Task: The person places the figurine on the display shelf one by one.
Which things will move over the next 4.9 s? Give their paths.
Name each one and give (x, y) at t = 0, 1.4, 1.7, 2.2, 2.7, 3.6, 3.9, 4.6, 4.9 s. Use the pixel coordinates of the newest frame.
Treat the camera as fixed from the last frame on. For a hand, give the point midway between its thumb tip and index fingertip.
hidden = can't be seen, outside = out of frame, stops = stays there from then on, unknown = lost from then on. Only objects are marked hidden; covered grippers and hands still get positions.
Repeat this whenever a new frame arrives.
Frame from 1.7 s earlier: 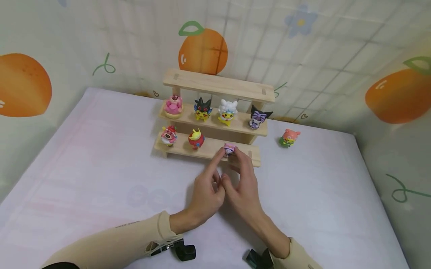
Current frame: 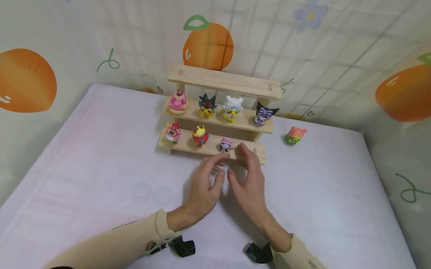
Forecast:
green figurine with coral pink hat: (295, 135) (295, 135) (295, 135) (295, 135) (296, 134) (298, 137) (300, 144) (298, 167) (289, 169)
left hand: (240, 162) (294, 167) (297, 161) (298, 151) (302, 145) (301, 147) (303, 154) (297, 175) (288, 180)
right hand: (249, 156) (309, 152) (309, 150) (309, 143) (308, 141) (307, 145) (308, 152) (303, 172) (294, 178)

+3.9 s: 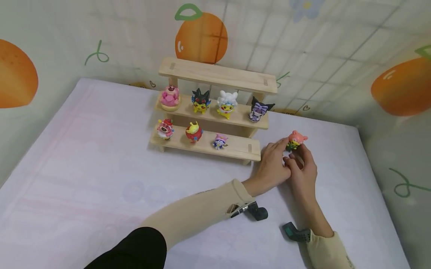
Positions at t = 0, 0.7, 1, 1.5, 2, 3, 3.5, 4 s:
green figurine with coral pink hat: (296, 140) (294, 163) (285, 166) (270, 164) (253, 150) (251, 143) stops
left hand: (298, 150) (292, 171) (283, 177) (267, 176) (254, 164) (252, 159) stops
right hand: (304, 148) (299, 169) (289, 174) (273, 174) (261, 162) (260, 156) stops

